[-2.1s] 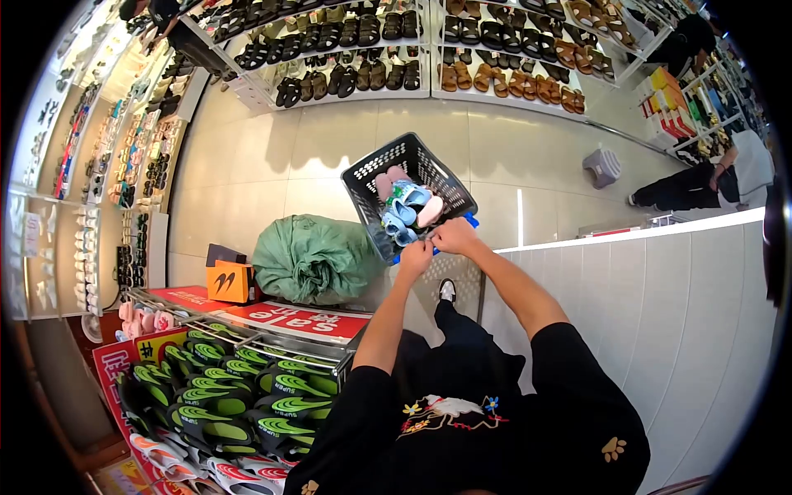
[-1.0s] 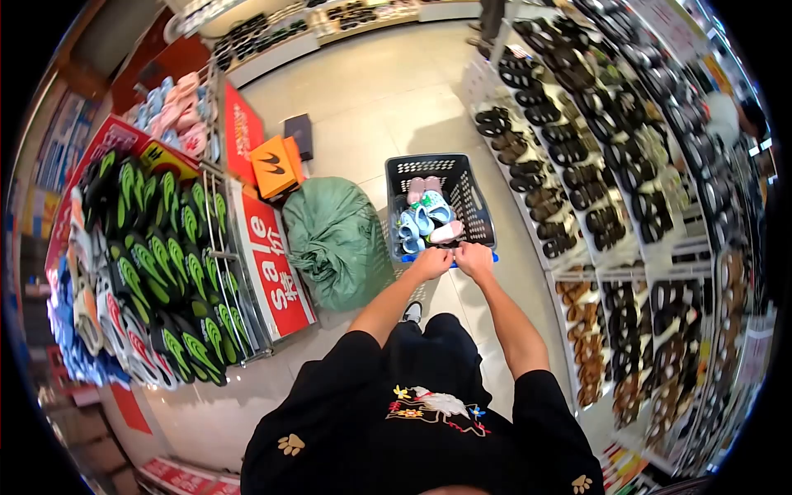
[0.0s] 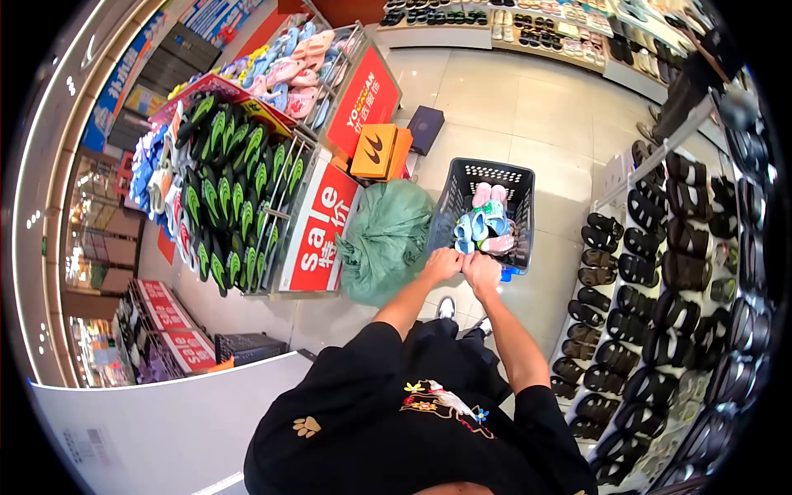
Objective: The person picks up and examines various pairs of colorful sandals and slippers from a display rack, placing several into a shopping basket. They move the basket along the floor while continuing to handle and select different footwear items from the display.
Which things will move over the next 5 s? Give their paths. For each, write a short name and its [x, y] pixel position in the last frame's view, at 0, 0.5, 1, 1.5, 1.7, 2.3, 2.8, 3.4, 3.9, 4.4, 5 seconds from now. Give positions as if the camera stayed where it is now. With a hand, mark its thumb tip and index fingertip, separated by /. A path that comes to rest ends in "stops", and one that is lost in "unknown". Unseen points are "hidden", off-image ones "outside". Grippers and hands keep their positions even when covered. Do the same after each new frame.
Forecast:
black shopping basket with blue handle: [484, 213] [480, 152] [479, 98] [489, 61] [491, 50] [487, 40] [473, 24] [437, 15] [421, 7] [408, 2] [386, 4]
left hand: [462, 254]/[454, 260] [472, 183]/[465, 192] [487, 125]/[483, 133] [493, 86]/[490, 93] [494, 74]/[490, 82] [494, 61]/[488, 73] [477, 43]/[473, 51] [461, 21]/[460, 29] [442, 13]/[442, 19] [423, 11]/[425, 17] [400, 11]/[401, 16]
right hand: [470, 253]/[476, 262] [480, 181]/[486, 193] [496, 123]/[500, 133] [501, 81]/[505, 87] [501, 68]/[505, 74] [495, 54]/[501, 58] [479, 35]/[485, 40] [460, 16]/[465, 21] [441, 8]/[445, 11] [422, 2]/[426, 4] [399, 4]/[403, 5]

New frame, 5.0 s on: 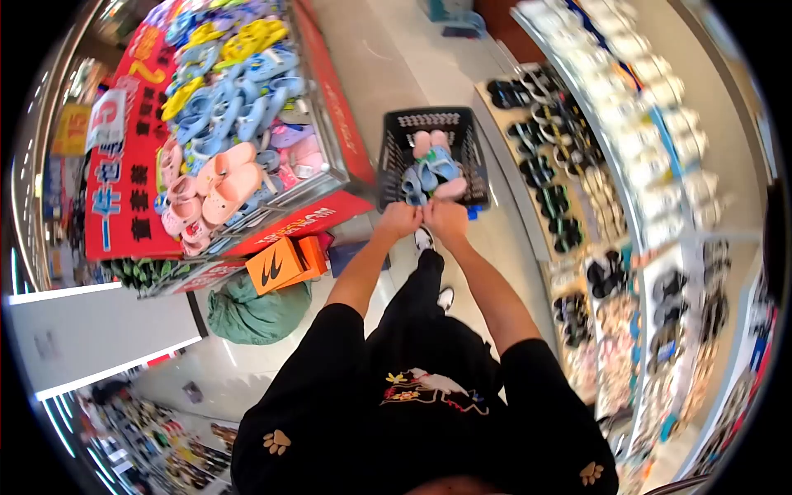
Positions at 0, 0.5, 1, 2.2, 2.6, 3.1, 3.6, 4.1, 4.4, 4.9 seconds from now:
black shopping basket with blue handle: [432, 160] [400, 120] [392, 97] [363, 35] [354, 29] [337, 44] [339, 45] [343, 45] [338, 44] [336, 35]
pair of peach-pink slide slippers: [229, 182] [229, 182] [229, 182] [229, 182] [229, 182] [229, 182] [220, 183] [211, 184] [201, 153] [214, 91]
left hand: [421, 210]/[412, 218] [415, 163]/[408, 174] [418, 137]/[414, 146] [378, 158]/[377, 165] [395, 173]/[395, 180] [334, 116]/[334, 119] [226, 158]/[214, 170] [219, 177]/[206, 173] [206, 152]/[205, 147] [207, 98]/[210, 93]
right hand: [430, 203]/[437, 209] [424, 156]/[431, 165] [425, 128]/[433, 137] [383, 39]/[392, 45] [366, 34]/[378, 41] [361, 33]/[374, 37] [364, 35]/[375, 39] [367, 39]/[376, 44] [362, 37]/[373, 43] [358, 37]/[369, 41]

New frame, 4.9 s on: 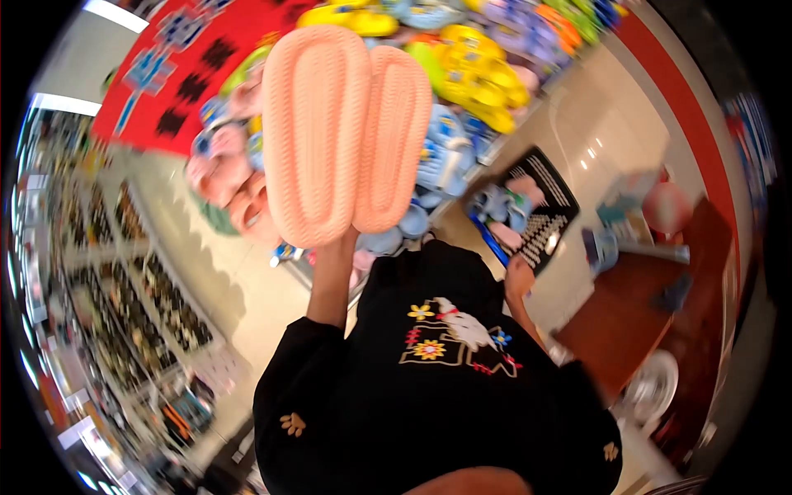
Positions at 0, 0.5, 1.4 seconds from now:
black shopping basket with blue handle: [522, 210] [538, 218] [513, 220]
pair of peach-pink slide slippers: [346, 136] [540, 212] [482, 217]
left hand: [314, 180]/[331, 157] [541, 222]/[542, 209] [490, 244]/[490, 239]

